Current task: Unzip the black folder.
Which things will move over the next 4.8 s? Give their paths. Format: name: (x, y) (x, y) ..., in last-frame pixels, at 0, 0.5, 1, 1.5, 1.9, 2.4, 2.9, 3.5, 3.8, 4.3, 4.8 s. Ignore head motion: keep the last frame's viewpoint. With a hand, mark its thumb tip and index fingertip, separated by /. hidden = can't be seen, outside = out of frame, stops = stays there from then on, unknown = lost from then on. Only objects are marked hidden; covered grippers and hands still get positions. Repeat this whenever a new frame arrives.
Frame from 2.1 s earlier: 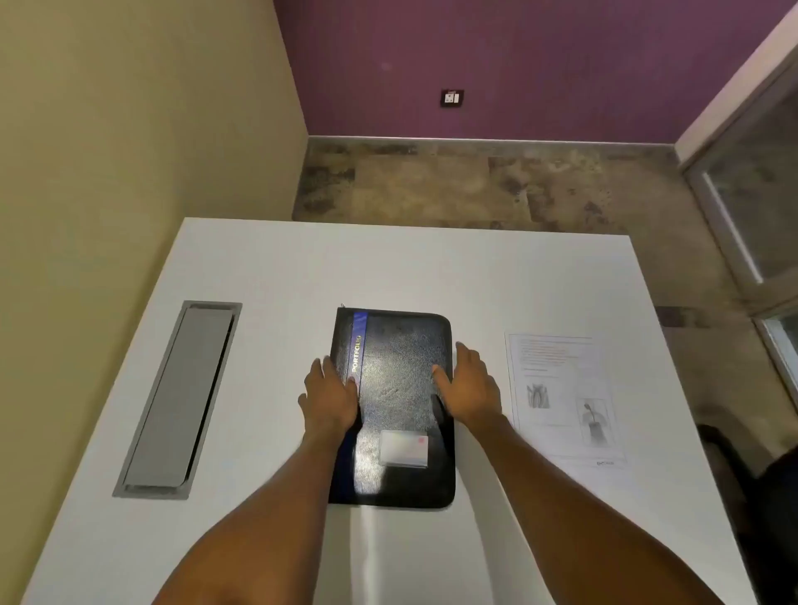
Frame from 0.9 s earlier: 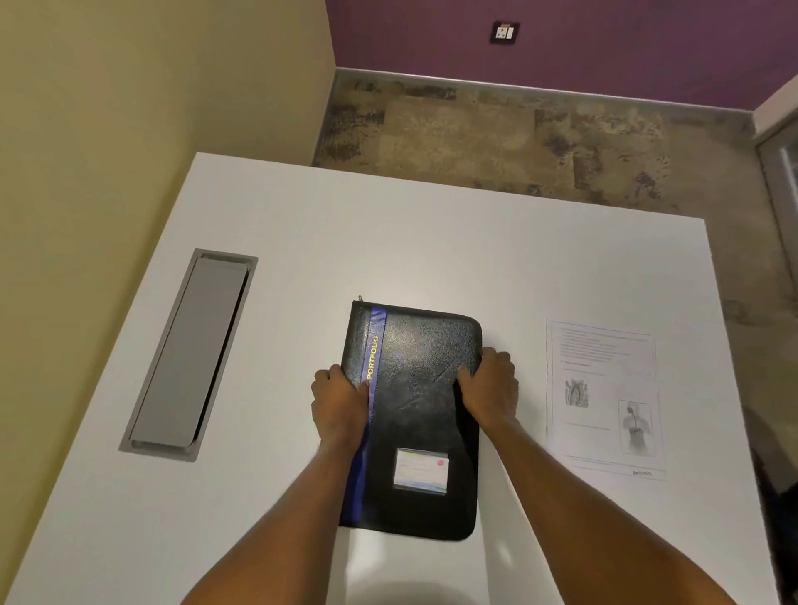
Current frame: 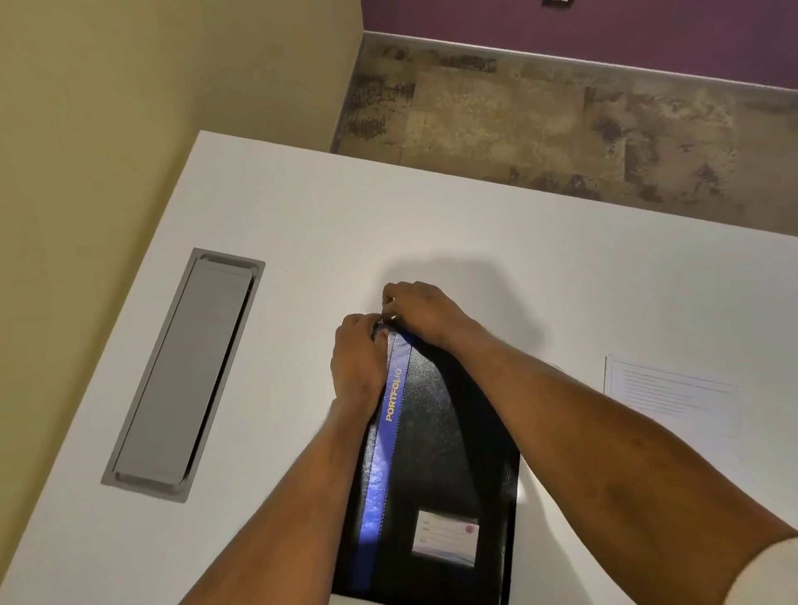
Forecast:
black zippered portfolio folder: (435, 464) (441, 464) (438, 467) (436, 460) (438, 463) (437, 469) (438, 472) (436, 477) (434, 478) (432, 478) (427, 490)
left hand: (379, 329)/(387, 321) (377, 329)/(383, 325) (394, 325)/(404, 330) (373, 325)/(390, 333) (372, 333)/(386, 338) (369, 336)/(386, 336) (369, 333)/(383, 329) (369, 326)/(376, 321) (366, 326)/(373, 316) (363, 328)/(368, 321) (369, 332)/(377, 329)
right hand: (394, 321)/(397, 320) (423, 327)/(427, 328) (431, 326)/(433, 328) (478, 335)/(485, 335) (531, 363)/(530, 364) (535, 435)/(532, 430) (532, 528)/(526, 525) outside outside outside outside

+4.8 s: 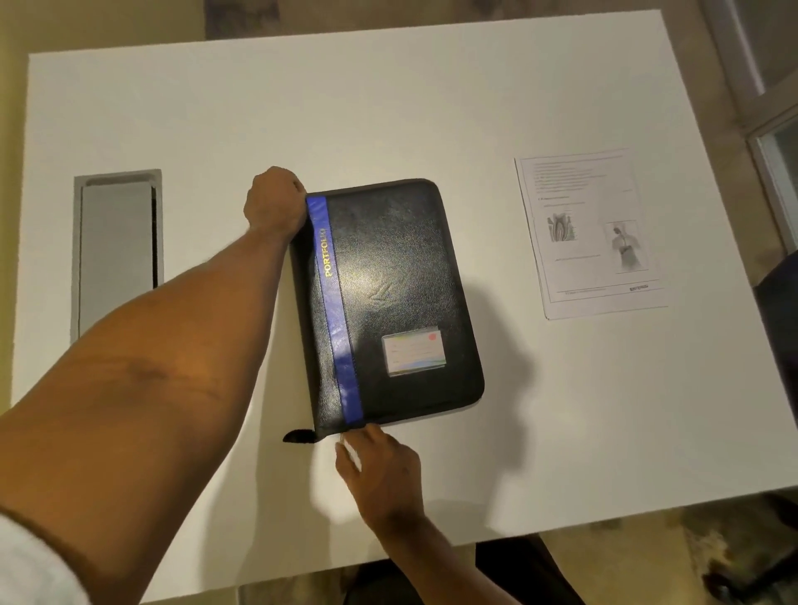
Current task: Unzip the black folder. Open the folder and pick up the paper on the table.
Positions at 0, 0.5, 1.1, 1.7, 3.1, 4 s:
black zippered portfolio folder: (387, 303) (383, 306) (381, 306) (313, 329) (300, 325) (294, 323)
left hand: (290, 197)/(298, 195) (293, 298)/(298, 313) (306, 315)/(307, 342) (255, 291)/(227, 252) (172, 398)/(154, 367) (549, 251)/(519, 224)
right hand: (338, 446)/(347, 446) (447, 338)/(465, 333) (455, 322)/(465, 317) (218, 414)/(228, 345) (444, 402)/(448, 356) (647, 251)/(662, 222)

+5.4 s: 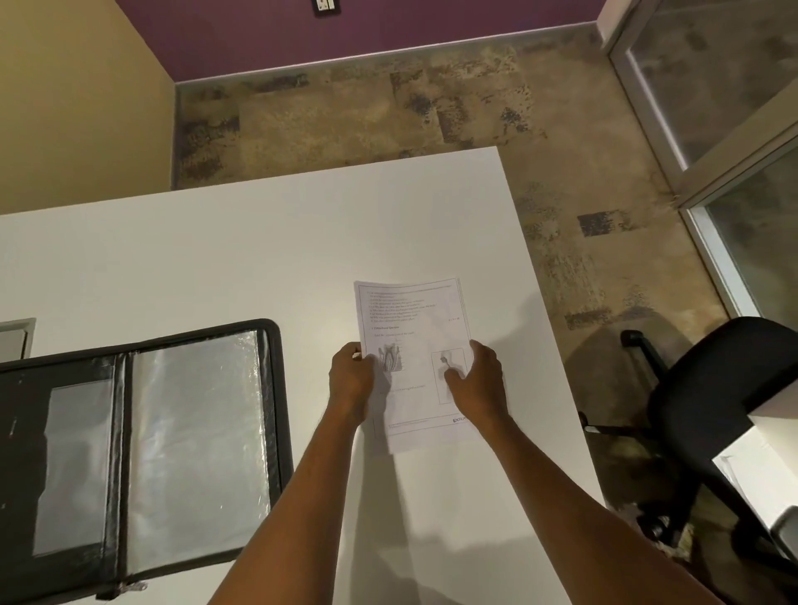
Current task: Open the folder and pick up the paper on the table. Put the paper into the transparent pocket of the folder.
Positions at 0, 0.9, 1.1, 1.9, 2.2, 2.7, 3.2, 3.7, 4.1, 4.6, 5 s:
printed white paper sheets: (415, 362) (384, 393) (382, 396) (395, 404) (400, 406) (269, 404) (177, 344) (223, 307) (217, 295) (182, 244) (132, 254)
left hand: (371, 363)/(378, 355) (350, 407)/(351, 379) (348, 412)/(342, 386) (364, 424)/(353, 401) (365, 428)/(358, 408) (241, 435)/(236, 408) (128, 371)/(137, 356) (143, 359)/(151, 354) (133, 362)/(141, 362) (158, 364)/(164, 368) (184, 375)/(177, 380)
right hand: (448, 369)/(472, 344) (424, 384)/(422, 369) (422, 404)/(417, 396) (416, 421)/(431, 410) (418, 427)/(427, 413) (299, 418)/(300, 396) (195, 336)/(208, 319) (242, 301)/(254, 296) (232, 290)/(246, 285) (199, 244)/(212, 231) (149, 246)/(165, 236)

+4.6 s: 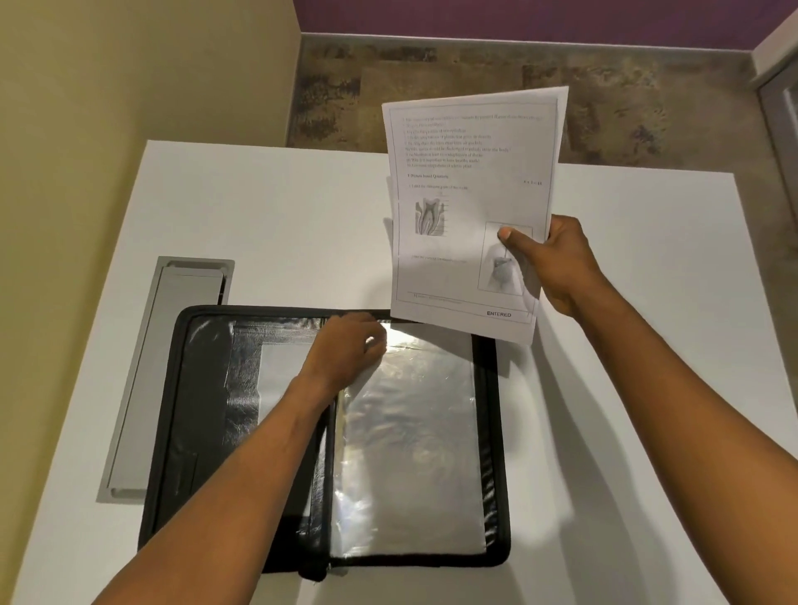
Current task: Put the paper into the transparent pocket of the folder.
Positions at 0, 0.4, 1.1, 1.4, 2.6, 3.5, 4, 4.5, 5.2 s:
printed white paper sheets: (470, 222) (414, 222) (386, 237) (393, 248) (403, 261) (405, 297) (405, 336) (407, 370) (405, 403)
left hand: (380, 341)/(382, 345) (409, 359)/(402, 363) (427, 350)/(428, 345) (451, 340)/(447, 334) (464, 317)/(466, 324) (468, 315)/(468, 320) (467, 316)/(468, 323) (468, 317)/(468, 324) (407, 324)/(410, 323)
right hand: (505, 228)/(508, 215) (451, 219)/(450, 210) (409, 238)/(412, 233) (418, 251)/(416, 242) (431, 262)/(429, 258) (442, 255)/(450, 266) (447, 296)/(443, 288) (452, 313)/(453, 306) (421, 304)/(418, 314)

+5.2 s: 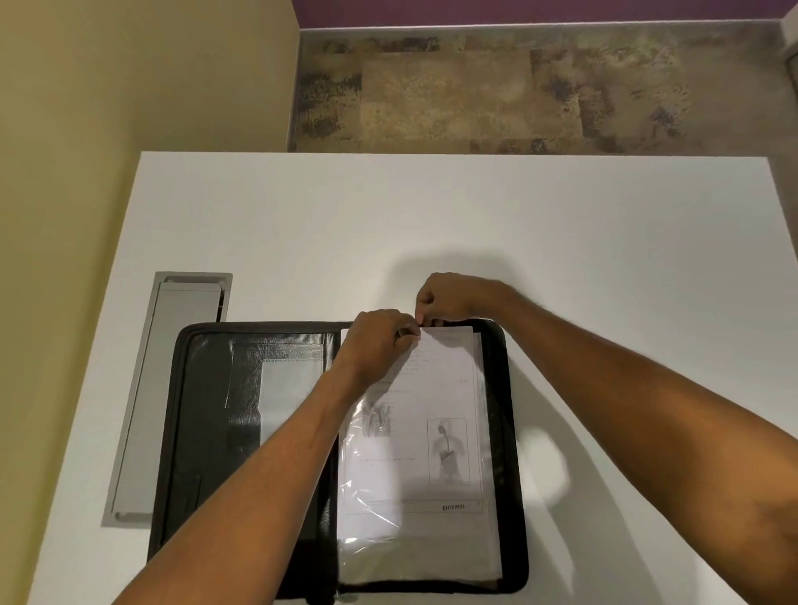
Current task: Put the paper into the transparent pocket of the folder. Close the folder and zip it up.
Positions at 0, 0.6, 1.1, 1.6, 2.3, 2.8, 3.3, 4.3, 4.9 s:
black zippered portfolio folder: (337, 449) (337, 449) (337, 449) (337, 449) (337, 449) (337, 449) (342, 448) (392, 460) (468, 488)
printed white paper sheets: (413, 420) (414, 435) (415, 457) (422, 460) (422, 460) (422, 460) (426, 455) (479, 481) (535, 513)
left hand: (413, 337)/(416, 336) (412, 337)/(416, 337) (411, 346)/(413, 338) (403, 340)/(402, 345) (409, 477)/(408, 395) (421, 485)/(414, 397) (402, 533)/(407, 441) (218, 465)/(209, 472) (358, 503)/(353, 518)
right hand: (426, 315)/(424, 326) (419, 325)/(427, 332) (427, 353)/(424, 344) (454, 344)/(441, 342) (448, 470)/(448, 439) (467, 497)/(529, 454) (474, 537)/(526, 488) (531, 554)/(590, 527) (550, 590)/(558, 552)

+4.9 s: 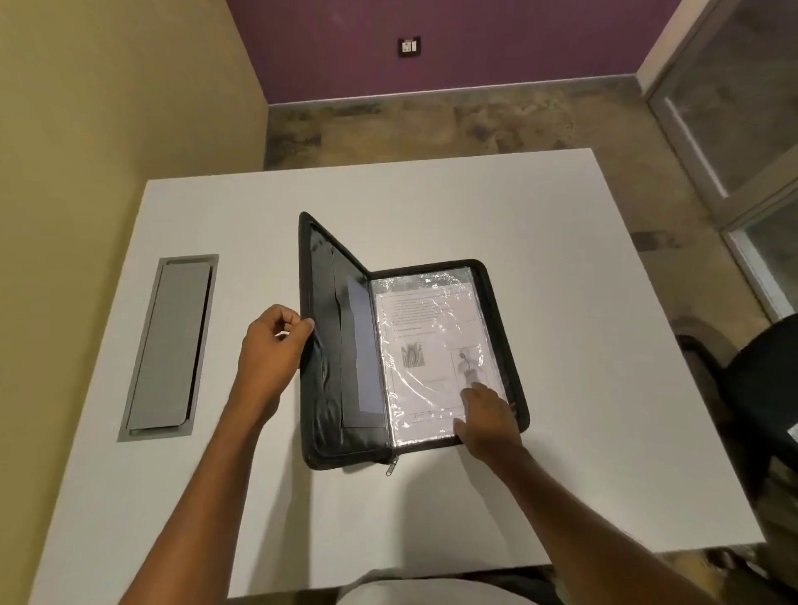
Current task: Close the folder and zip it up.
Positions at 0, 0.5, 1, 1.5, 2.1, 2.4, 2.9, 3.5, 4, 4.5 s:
black zippered portfolio folder: (393, 355) (454, 348) (456, 340) (448, 352) stops
printed white paper sheets: (436, 359) (479, 340) hidden hidden hidden hidden hidden hidden hidden hidden
left hand: (304, 319)/(302, 332) (431, 302)/(419, 302) (478, 388)/(462, 348) (488, 401)/(476, 360) (441, 427)/(440, 395) (394, 456)/(396, 447) (393, 461)/(397, 464) (393, 465)/(400, 469) (389, 466)/(389, 473) (383, 472)/(382, 481)
right hand: (460, 425)/(467, 405) (429, 360)/(428, 330) (517, 362)/(516, 340) (509, 397)/(509, 382) (490, 421)/(490, 404) (427, 464)/(432, 464) (398, 476)/(404, 468) (396, 473)/(400, 475) (415, 464)/(417, 472) (466, 455)/(465, 461)

